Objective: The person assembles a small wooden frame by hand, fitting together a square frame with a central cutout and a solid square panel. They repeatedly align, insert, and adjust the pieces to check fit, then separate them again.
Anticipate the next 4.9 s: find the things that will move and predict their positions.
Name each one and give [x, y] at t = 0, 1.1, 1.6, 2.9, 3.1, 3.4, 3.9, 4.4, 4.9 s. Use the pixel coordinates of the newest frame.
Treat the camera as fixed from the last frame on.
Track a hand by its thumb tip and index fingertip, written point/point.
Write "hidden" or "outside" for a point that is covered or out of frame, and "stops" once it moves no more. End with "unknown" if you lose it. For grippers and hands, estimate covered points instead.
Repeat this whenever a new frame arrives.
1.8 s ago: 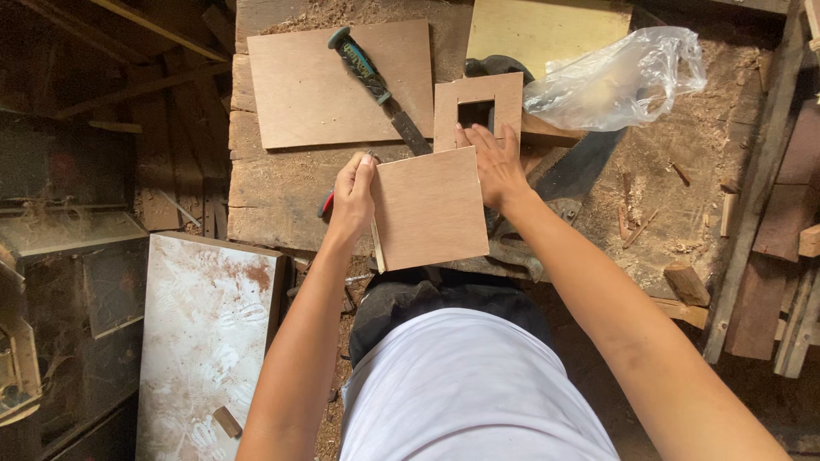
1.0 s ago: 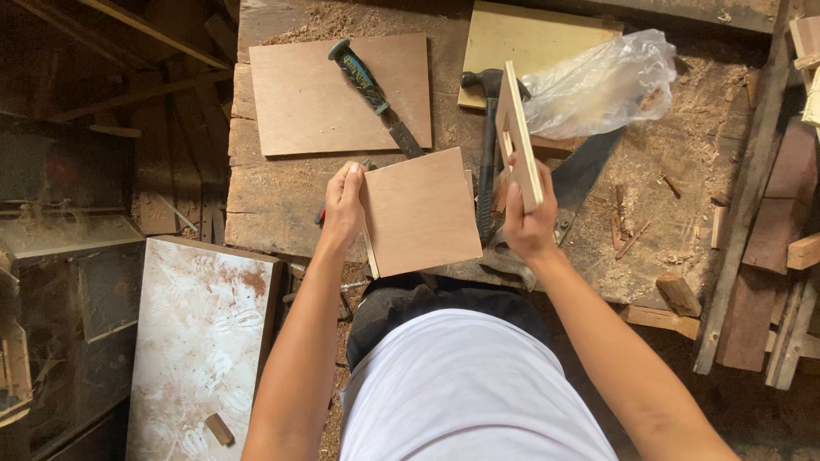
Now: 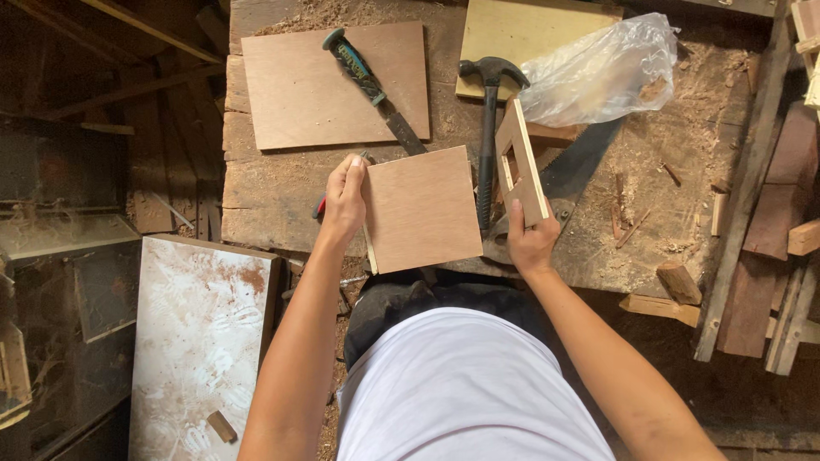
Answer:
plywood frame with square cutout: [519, 166] [493, 195] [504, 132] [486, 198] [486, 199] [489, 197] [498, 190] [497, 219] [494, 211]
left hand: [356, 158]/[365, 180] [353, 156]/[364, 179] [354, 158]/[364, 180] [370, 154]/[371, 179] [370, 155]/[374, 180] [373, 154]/[376, 179] [360, 152]/[365, 177] [372, 153]/[374, 177] [374, 157]/[378, 179]
right hand: [517, 202]/[523, 191] [504, 195]/[485, 196] [526, 153]/[515, 146] [473, 241]/[492, 237] [477, 240]/[491, 238] [480, 238]/[492, 237] [505, 219]/[513, 217] [496, 180]/[509, 191] [479, 154]/[495, 179]

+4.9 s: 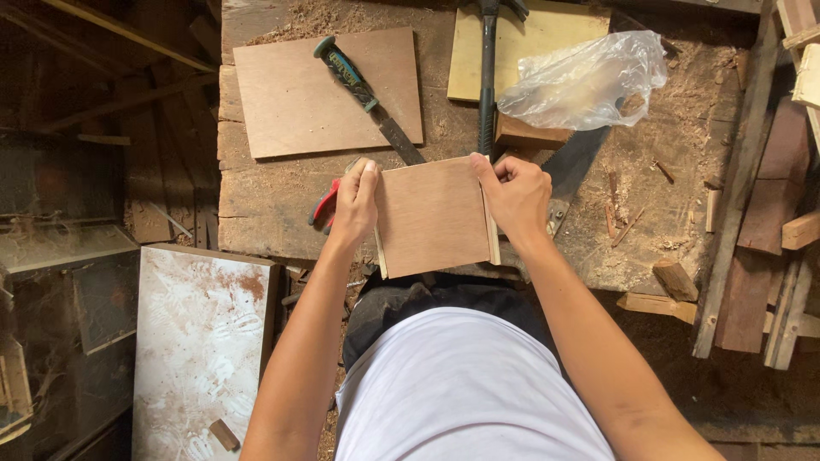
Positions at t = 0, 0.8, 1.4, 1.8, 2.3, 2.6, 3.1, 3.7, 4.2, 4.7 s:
plywood frame with square cutout: [491, 215] [486, 222] [489, 214] [490, 208] [491, 206] [489, 206] [501, 207] [503, 205] [506, 187] [523, 203]
right hand: [474, 159]/[491, 184] [483, 186]/[471, 164] [491, 195]/[481, 192] [488, 189]/[481, 184] [493, 186]/[485, 181] [491, 188]/[483, 179] [508, 187]/[489, 184] [523, 183]/[491, 189] [545, 187]/[500, 172] [593, 166]/[523, 178]

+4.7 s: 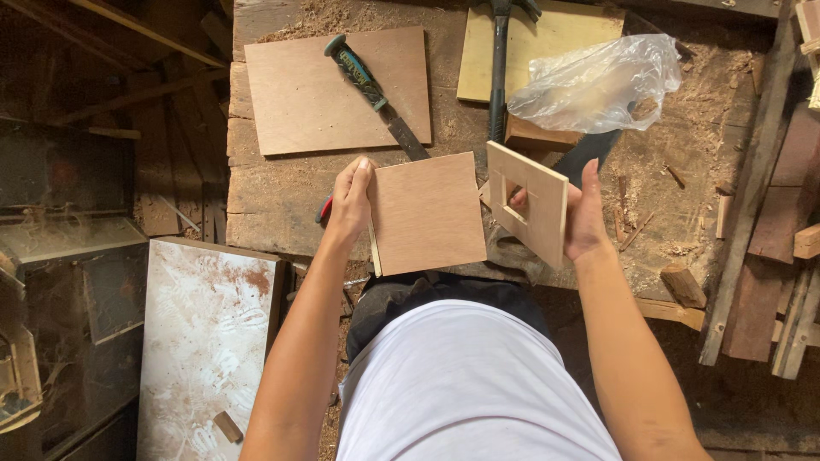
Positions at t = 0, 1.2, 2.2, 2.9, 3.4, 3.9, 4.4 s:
solid square plywood panel: [428, 214] [428, 214] [435, 215] [439, 215] [448, 216] [443, 208] [425, 185]
plywood frame with square cutout: [525, 202] [487, 200] [494, 200] [496, 200] [518, 186] [527, 175] [517, 181]
plywood frame with square cutout: [373, 232] [373, 232] [384, 230] [387, 229] [403, 232] [402, 233] [383, 235]
left hand: [364, 163]/[375, 182] [365, 163]/[376, 183] [376, 158]/[379, 180] [379, 158]/[383, 180] [403, 157]/[399, 175] [408, 187]/[405, 170] [362, 205]/[375, 178]
right hand: [595, 167]/[526, 179] [474, 246]/[466, 205] [484, 257]/[477, 215] [476, 250]/[477, 217] [496, 225]/[504, 205] [528, 196]/[526, 192] [557, 189]/[529, 187]

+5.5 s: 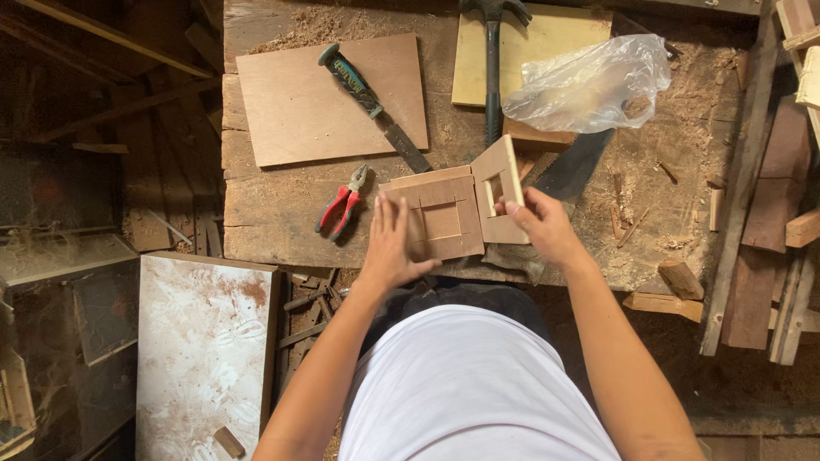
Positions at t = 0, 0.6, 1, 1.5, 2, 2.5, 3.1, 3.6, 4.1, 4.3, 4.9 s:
solid square plywood panel: [429, 179] [429, 179] [429, 179] [474, 221] [460, 220] [473, 213] [464, 231] [459, 219] [464, 211] [461, 212] [456, 217]
plywood frame with square cutout: [500, 192] [522, 197] [524, 193] [504, 202] [469, 215] [477, 209] [467, 225] [498, 194] [515, 188] stops
plywood frame with square cutout: [436, 222] [435, 219] [433, 212] [438, 226] [436, 225] [430, 227] [440, 233] [421, 233] [405, 236] [405, 236] [413, 233]
left hand: [442, 264]/[402, 195] [442, 266]/[455, 182] [437, 258]/[457, 176] [446, 280]/[437, 201] [453, 278]/[443, 202] [440, 212]/[410, 200] [447, 224]/[435, 222] [428, 219]/[422, 223] [406, 231]/[376, 201] [405, 228]/[376, 195] [423, 223]/[410, 176]
right hand: [511, 205]/[503, 201] [528, 212]/[522, 205] [525, 212]/[517, 198] [504, 207]/[491, 201] [456, 234]/[451, 215] [457, 226]/[452, 211] [456, 227]/[459, 202] [471, 221]/[488, 174] [494, 209]/[515, 162] [452, 220]/[460, 167] [445, 219]/[438, 176]

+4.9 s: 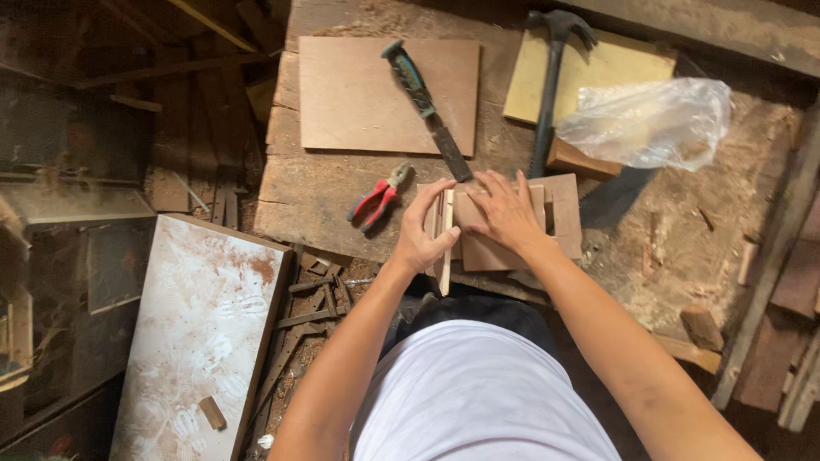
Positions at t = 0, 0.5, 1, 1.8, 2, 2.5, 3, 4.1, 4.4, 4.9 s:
solid square plywood panel: [497, 233] [494, 230] [485, 236] [491, 235] [492, 235] [492, 237] [478, 228] [472, 228] stops
plywood frame with square cutout: [553, 218] [553, 218] [553, 218] [553, 218] [553, 218] [553, 218] [553, 218] [540, 234] [554, 229] [535, 230]
plywood frame with square cutout: [443, 241] [436, 238] [436, 238] [437, 236] [438, 236] [438, 235] [429, 231] [425, 238] [420, 235] [416, 237]
left hand: [455, 233]/[450, 184] [443, 227]/[437, 179] [441, 212]/[440, 180] [452, 198]/[449, 190] [455, 193]/[446, 190] [456, 188]/[444, 194] [446, 182]/[436, 191] [432, 188]/[426, 200] [426, 185]/[423, 197] [421, 187]/[419, 198]
right hand: [471, 233]/[472, 190] [469, 199]/[478, 191] [448, 197]/[448, 191] [447, 185]/[456, 181] [449, 184]/[456, 181] [451, 177]/[457, 177] [449, 161]/[450, 156] [553, 216]/[591, 198] [569, 206]/[584, 188] [540, 192]/[549, 200]

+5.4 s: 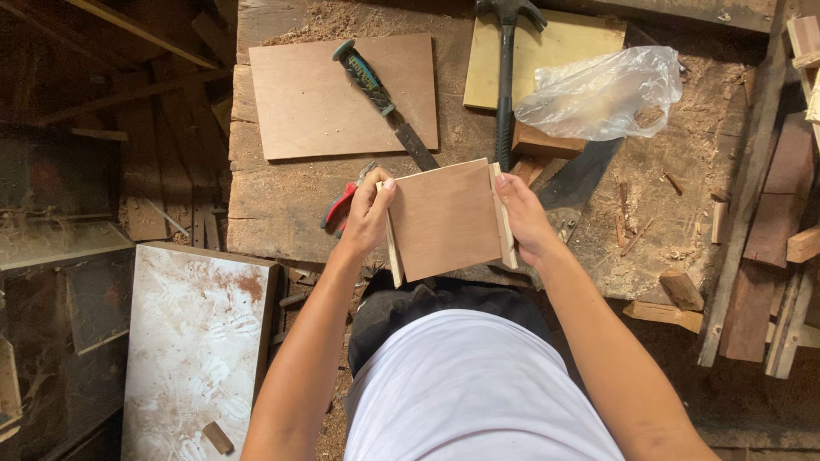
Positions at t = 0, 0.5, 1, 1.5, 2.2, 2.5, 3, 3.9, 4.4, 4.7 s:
plywood frame with square cutout: [504, 215] [512, 216] [512, 214] [510, 213] [508, 214] [506, 212] [505, 198] [507, 207] stops
left hand: [391, 183]/[391, 195] [399, 180]/[397, 196] [396, 178]/[395, 196] [397, 177]/[402, 190] [395, 177]/[402, 192] [391, 176]/[401, 191] [391, 166]/[390, 186] [391, 161]/[389, 183] [391, 165]/[389, 186] [390, 168]/[388, 188]
right hand: [501, 176]/[485, 182] [497, 182]/[490, 175] [485, 189]/[490, 173] [475, 205]/[491, 170] [480, 192]/[488, 171] [510, 171]/[483, 169] [500, 156]/[482, 158] [499, 161]/[488, 155] [498, 167]/[487, 162] [498, 168]/[486, 162]

